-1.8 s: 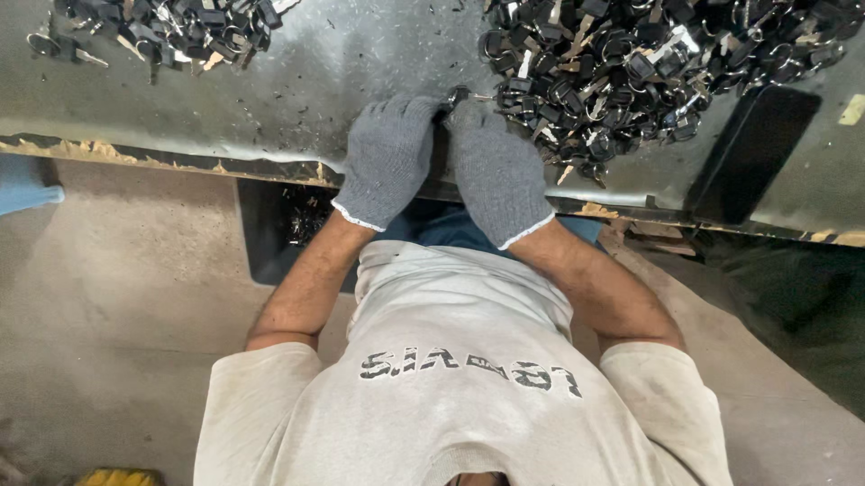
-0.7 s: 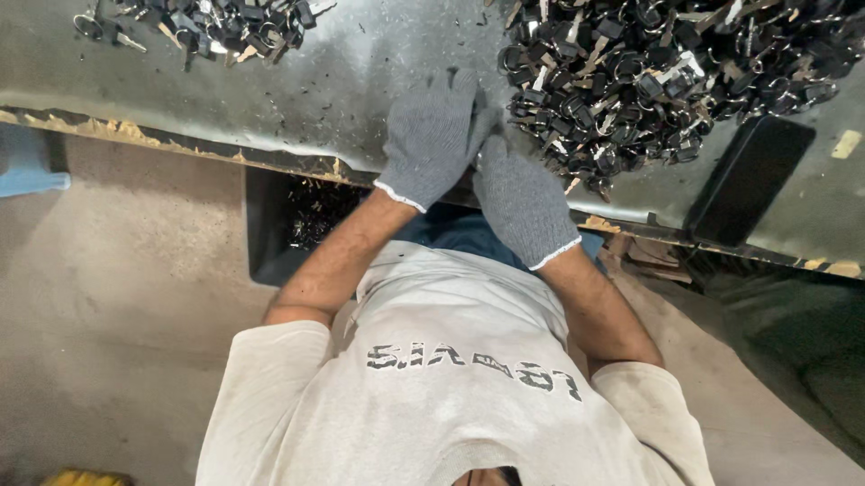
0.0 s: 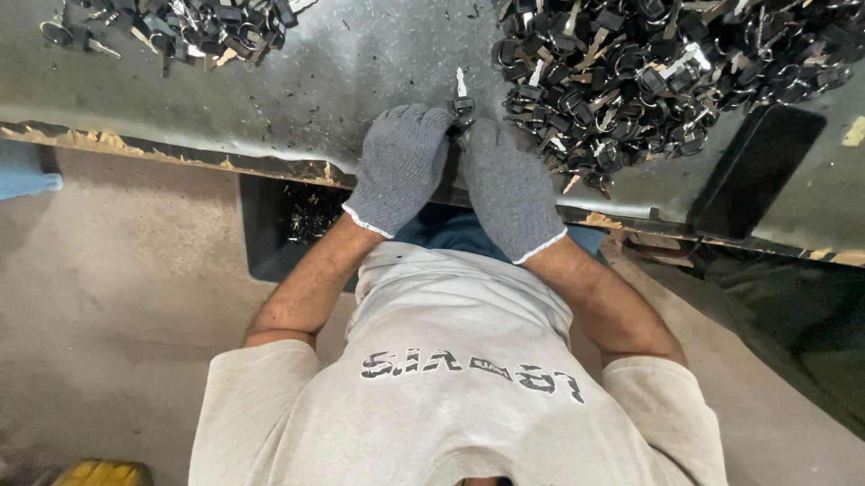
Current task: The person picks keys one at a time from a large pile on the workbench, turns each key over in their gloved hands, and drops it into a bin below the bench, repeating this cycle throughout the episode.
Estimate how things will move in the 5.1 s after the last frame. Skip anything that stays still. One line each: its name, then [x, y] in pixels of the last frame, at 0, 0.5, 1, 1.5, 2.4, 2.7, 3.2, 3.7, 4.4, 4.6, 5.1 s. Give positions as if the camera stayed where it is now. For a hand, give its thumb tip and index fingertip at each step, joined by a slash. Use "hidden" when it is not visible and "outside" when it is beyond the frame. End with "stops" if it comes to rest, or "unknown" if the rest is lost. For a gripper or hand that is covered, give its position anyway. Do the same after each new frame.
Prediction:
black-headed keys on a ring: [462, 105] [460, 103] [472, 121] [472, 126] [470, 102] [467, 122] [474, 131] [432, 67] hidden hidden hidden
left hand: [443, 141]/[449, 120] [451, 134]/[448, 119] [445, 143]/[449, 122] [451, 149]/[459, 123] [444, 142]/[444, 126] [446, 160]/[444, 150] [452, 159]/[444, 154] [443, 62]/[434, 37] [456, 112]/[459, 86] [459, 132]/[438, 94] [443, 140]/[451, 117]
right hand: [468, 151]/[484, 135] [489, 150]/[500, 123] [477, 149]/[496, 135] [483, 146]/[501, 134] [468, 149]/[486, 131] [486, 159]/[494, 151] [486, 151]/[503, 133] [473, 164]/[487, 134] [481, 171]/[496, 124] [478, 158]/[501, 133] [477, 142]/[482, 131]

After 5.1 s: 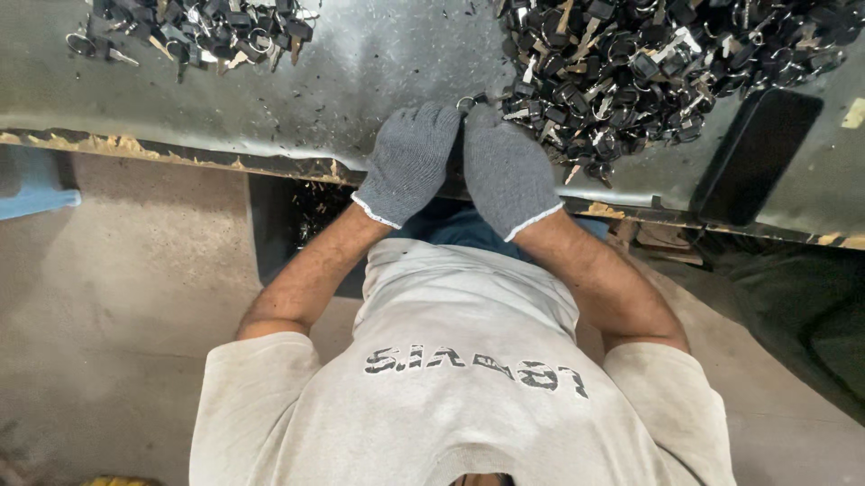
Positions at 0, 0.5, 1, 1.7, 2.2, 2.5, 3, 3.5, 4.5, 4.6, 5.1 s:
black-headed keys on a ring: [470, 104] [470, 103] [466, 105] [474, 122] [463, 121] [462, 118] [468, 120] [464, 122] [476, 123] [472, 121] [464, 121]
small metal trimming tool: [482, 128] [474, 120] [476, 129] [479, 141] [479, 137] [483, 140] [491, 145] [475, 136] [476, 146] [475, 144] [469, 129]
left hand: [445, 139]/[452, 116] [450, 137]/[451, 120] [441, 151]/[458, 116] [445, 145]/[443, 134] [453, 163]/[445, 158] [464, 158]/[451, 153] [453, 131]/[444, 108] [446, 142]/[445, 127] [449, 145]/[441, 137] [449, 148]/[441, 141] [442, 136]/[432, 136]
right hand: [479, 139]/[483, 128] [467, 147]/[484, 110] [477, 155]/[488, 141] [484, 151]/[501, 143] [473, 161]/[486, 108] [477, 157]/[494, 135] [483, 163]/[500, 112] [468, 162]/[487, 112] [477, 163]/[487, 151] [481, 161]/[493, 153] [476, 151]/[490, 126]

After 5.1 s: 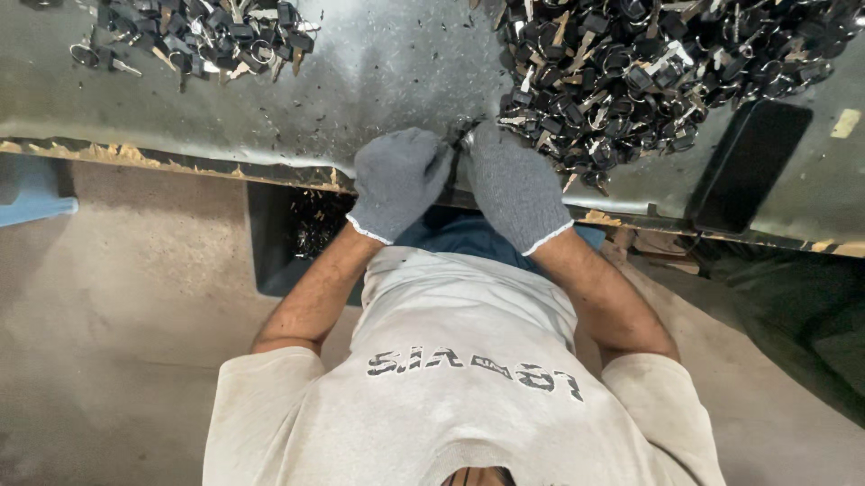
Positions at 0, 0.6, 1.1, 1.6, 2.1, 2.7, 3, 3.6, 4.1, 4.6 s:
black-headed keys on a ring: hidden hidden [475, 76] [463, 126] [466, 130] [466, 129] [453, 132] [453, 131] [453, 121] [458, 124]
small metal trimming tool: [468, 138] [475, 155] [471, 164] [468, 141] [474, 145] [483, 148] [468, 154] [461, 151] hidden hidden
left hand: [441, 145]/[431, 145] [458, 79]/[441, 68] [475, 97]/[469, 71] [446, 150]/[449, 126] [447, 150]/[451, 134] [449, 129]/[452, 108] [451, 148]/[436, 125] [442, 151]/[434, 139] [443, 150]/[442, 134] [441, 152]/[445, 135]
right hand: [474, 160]/[488, 135] [471, 169]/[492, 150] [471, 186]/[488, 140] [466, 165]/[480, 143] [482, 152]/[493, 135] [473, 175]/[494, 147] [458, 172]/[482, 112] [465, 171]/[476, 114] [469, 157]/[477, 138] [471, 148]/[484, 131]

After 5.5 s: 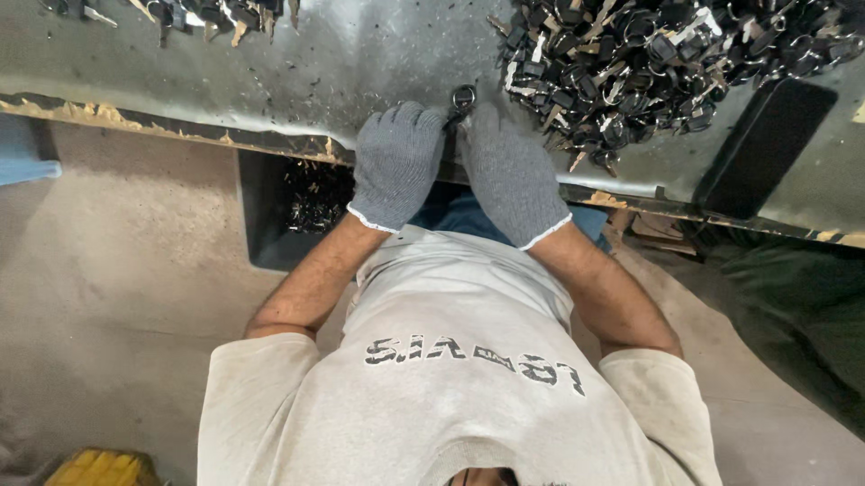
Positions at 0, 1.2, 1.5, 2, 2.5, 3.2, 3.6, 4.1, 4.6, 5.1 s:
black-headed keys on a ring: [462, 100] [473, 126] [476, 113] [410, 73] [320, 17] stops
black-headed keys on a ring: hidden hidden hidden hidden [456, 88] [476, 84] [485, 94] [477, 92] [477, 85] [474, 84]
small metal trimming tool: hidden [492, 136] [483, 137] [467, 138] [495, 117] [489, 125] [491, 123] [483, 115] hidden hidden
left hand: [439, 129]/[437, 116] [450, 141]/[440, 137] [451, 150]/[447, 146] [479, 45]/[500, 5] [461, 111]/[461, 76] [457, 125]/[455, 101] [465, 102]/[455, 60] [452, 114]/[453, 92] [451, 117]/[461, 88] [451, 112]/[459, 87]
right hand: [465, 140]/[486, 90] [490, 152]/[506, 120] [479, 147]/[497, 126] [465, 162]/[484, 94] [491, 136]/[511, 117] [482, 140]/[497, 93] [482, 144]/[502, 122] [476, 130]/[491, 116] [485, 118]/[494, 105] [484, 113]/[496, 102]

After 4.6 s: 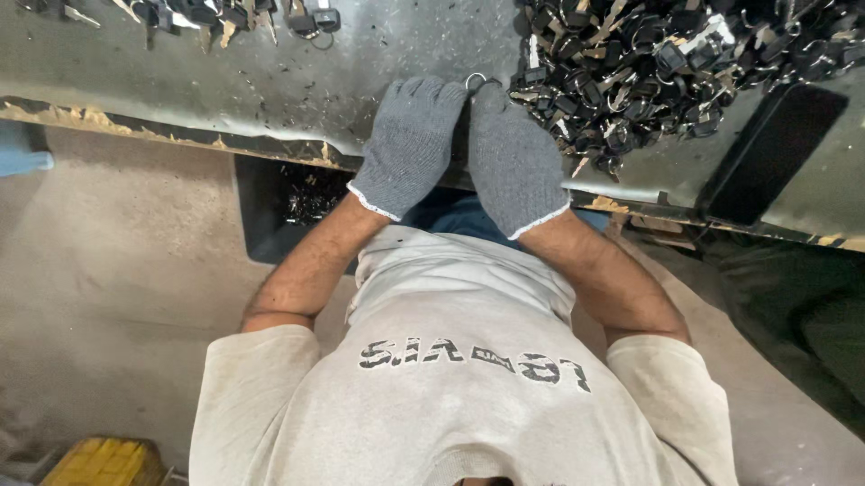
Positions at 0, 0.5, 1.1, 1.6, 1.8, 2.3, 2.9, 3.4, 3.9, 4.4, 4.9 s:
black-headed keys on a ring: [477, 85] [474, 83] [484, 85] [483, 104] [482, 102] [435, 84] [243, 70] stops
small metal trimming tool: hidden hidden hidden [484, 127] [484, 126] [482, 124] [495, 132] [481, 137] [466, 142] [478, 100] [494, 104]
left hand: [450, 118]/[460, 89] [450, 113]/[459, 88] [444, 123]/[470, 82] [455, 124]/[446, 118] [453, 141]/[444, 136] [438, 110]/[427, 115] [492, 117]/[493, 79] [456, 114]/[467, 96] [465, 87]/[492, 38] [453, 103]/[461, 76] [452, 108]/[462, 82]
right hand: [485, 119]/[494, 106] [484, 114]/[497, 102] [472, 123]/[487, 115] [483, 144]/[500, 137] [487, 141]/[498, 135] [478, 152]/[498, 122] [488, 161]/[511, 131] [487, 121]/[504, 115] [469, 163]/[485, 136] [478, 118]/[499, 88] [483, 116]/[507, 98]

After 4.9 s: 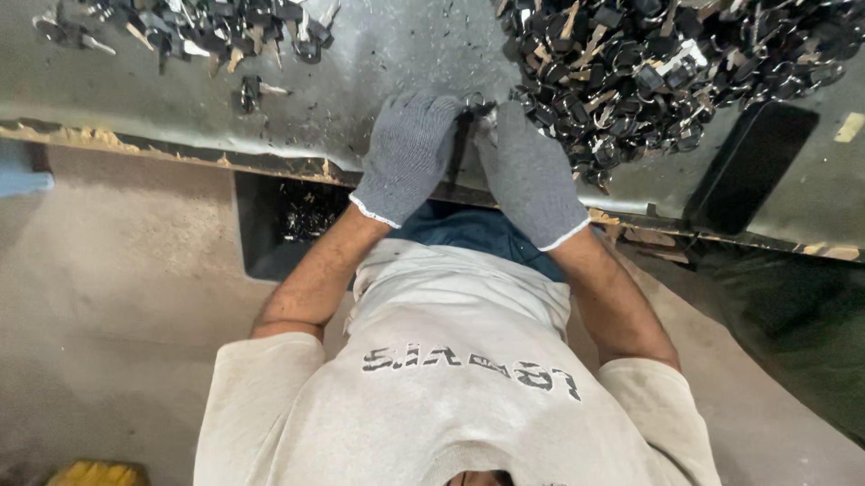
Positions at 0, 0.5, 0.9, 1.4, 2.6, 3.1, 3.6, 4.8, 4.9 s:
small metal trimming tool: [488, 123] [480, 129] [473, 133] [465, 139] [497, 131] [481, 142] [475, 128] hidden hidden
left hand: [448, 127]/[457, 103] [443, 135]/[464, 95] [446, 132]/[449, 107] [451, 146]/[441, 143] [449, 124]/[443, 96] [447, 135]/[452, 110] [452, 141]/[458, 115] [444, 136]/[456, 100] [444, 140]/[459, 109]
right hand: [478, 134]/[500, 116] [473, 145]/[484, 131] [473, 147]/[487, 123] [461, 154]/[475, 132] [485, 149]/[512, 135] [477, 160]/[498, 108] [480, 146]/[500, 108] [480, 150]/[492, 129] [477, 148]/[489, 134]

